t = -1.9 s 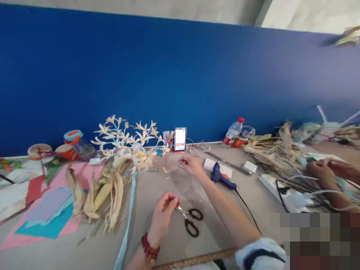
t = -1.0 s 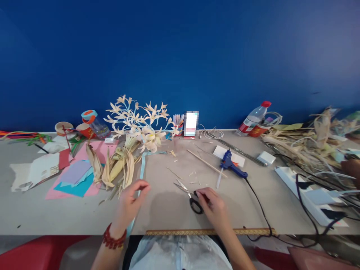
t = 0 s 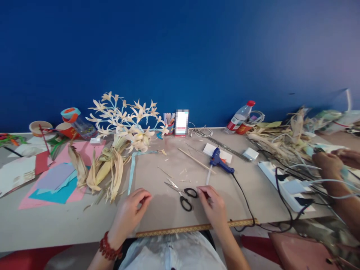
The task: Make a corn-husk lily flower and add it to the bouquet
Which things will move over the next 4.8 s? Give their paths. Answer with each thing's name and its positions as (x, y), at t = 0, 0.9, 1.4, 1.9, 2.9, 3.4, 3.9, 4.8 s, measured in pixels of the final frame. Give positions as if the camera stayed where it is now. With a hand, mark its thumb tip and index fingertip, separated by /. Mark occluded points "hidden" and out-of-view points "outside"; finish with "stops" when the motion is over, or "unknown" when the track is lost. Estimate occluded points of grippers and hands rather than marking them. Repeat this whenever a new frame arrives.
pale corn husk strip: hidden hidden hidden hidden (158, 184) (164, 190) (175, 198) (174, 189)
left hand: (150, 197)/(152, 201) (145, 192)/(150, 185) (110, 176)/(110, 177) unknown
right hand: (200, 191)/(197, 191) (172, 198)/(166, 195) (167, 197)/(162, 197) (172, 195)/(166, 197) (168, 197)/(168, 202) (173, 197)/(172, 205) (174, 194)/(178, 198) (176, 188)/(177, 193)

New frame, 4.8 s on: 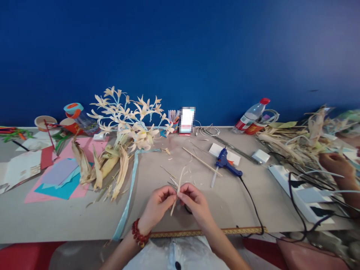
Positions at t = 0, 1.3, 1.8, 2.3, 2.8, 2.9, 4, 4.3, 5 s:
pale corn husk strip: (178, 192) (179, 191) (178, 189) (178, 190) (175, 188) (173, 187) (177, 185) (180, 189) (179, 194)
left hand: (178, 194)/(176, 201) (177, 195)/(176, 201) (176, 192)/(175, 198) (174, 194)/(174, 200) (172, 191)/(171, 197) (170, 189)/(169, 195) (173, 189)/(172, 195) (174, 192)/(175, 198) (174, 197)/(174, 204)
right hand: (180, 191)/(181, 196) (180, 193)/(182, 198) (180, 190)/(181, 195) (181, 191)/(183, 196) (186, 188)/(186, 194) (189, 189)/(188, 192) (188, 189)/(185, 194) (178, 191)/(181, 204) (181, 196)/(181, 209)

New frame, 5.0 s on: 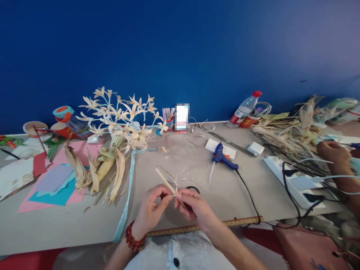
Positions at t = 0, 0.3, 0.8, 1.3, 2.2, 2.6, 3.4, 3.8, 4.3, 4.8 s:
pale corn husk strip: (175, 192) (175, 194) (180, 190) (175, 196) (177, 183) (176, 185) (179, 181) (180, 184) (180, 187) (181, 188)
narrow corn husk offcut: (165, 181) (171, 179) (162, 182) (170, 182) (196, 159) stops
left hand: (171, 195)/(172, 202) (169, 193)/(169, 200) (171, 193)/(171, 199) (169, 193)/(169, 199) (168, 189)/(167, 195) (168, 191)/(166, 196) (168, 185)/(169, 190) (170, 187)/(170, 193) stops
right hand: (177, 193)/(178, 206) (182, 193)/(182, 206) (175, 195)/(174, 204) (180, 192)/(181, 208) (203, 173)/(199, 168) (195, 182)/(194, 168) (200, 178)/(198, 164) (176, 185)/(176, 189) (176, 188)/(176, 193) (177, 187)/(177, 194)

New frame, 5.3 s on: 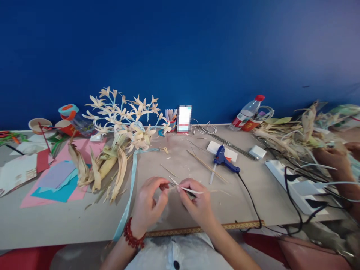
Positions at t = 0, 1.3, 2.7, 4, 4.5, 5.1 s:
pale corn husk strip: (183, 189) (184, 188) (173, 185) (179, 186) (173, 186) (181, 190)
left hand: (166, 190)/(170, 188) (172, 189)/(175, 189) (167, 190)/(171, 194) (168, 191)/(170, 197) (167, 191)/(170, 198) (165, 190)/(174, 191)
right hand: (179, 189)/(179, 194) (182, 187)/(180, 191) (178, 186)/(174, 189) (192, 180)/(189, 181) (180, 185)/(178, 188) (201, 190)/(195, 174)

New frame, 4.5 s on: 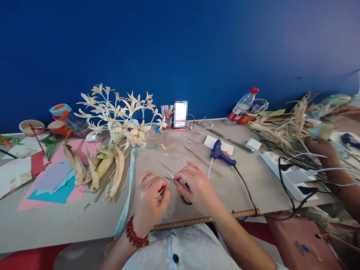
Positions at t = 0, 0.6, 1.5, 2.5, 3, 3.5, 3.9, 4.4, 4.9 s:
pale corn husk strip: (171, 181) (178, 184) (176, 198) (175, 204) (172, 202) (174, 198) (169, 195) (170, 199) (175, 189)
left hand: (165, 186)/(168, 192) (163, 185)/(171, 185) (169, 191)/(166, 202) (170, 198)/(167, 207) (167, 196)/(165, 206) (162, 191)/(161, 202) (166, 192)/(166, 196) (161, 202)/(164, 205) (169, 196)/(168, 198)
right hand: (177, 179)/(176, 183) (198, 183)/(192, 167) (181, 197)/(181, 199) (180, 202)/(181, 202) (180, 202)/(180, 200) (180, 192)/(179, 192) (170, 192)/(174, 195) (176, 193)/(177, 194) (186, 171)/(187, 172)

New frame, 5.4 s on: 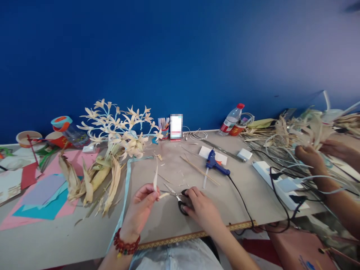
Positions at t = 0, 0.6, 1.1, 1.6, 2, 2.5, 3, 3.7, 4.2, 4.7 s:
black-handled scissors: (178, 197) (181, 200) (184, 210) (181, 200) (185, 201) (185, 199) (181, 209) (179, 213) (180, 213) (186, 211)
pale corn husk strip: (156, 185) (159, 184) (156, 178) (164, 177) (167, 177) (166, 179) (163, 183) (164, 186) (163, 186) (160, 182)
left hand: (158, 192)/(156, 192) (156, 180)/(154, 183) (152, 176)/(150, 178) (166, 177)/(165, 181) (170, 178)/(167, 182) (169, 179)/(167, 183) (162, 180)/(163, 182) (167, 185)/(166, 188) (167, 184)/(165, 187) (164, 183)/(164, 186)
right hand: (188, 207)/(185, 199) (191, 205)/(189, 201) (184, 221)/(190, 219) (184, 212)/(185, 211) (183, 211)/(189, 212) (185, 211)/(188, 210) (186, 223)/(187, 219) (184, 229)/(191, 223) (184, 229)/(194, 221) (190, 228)/(195, 219)

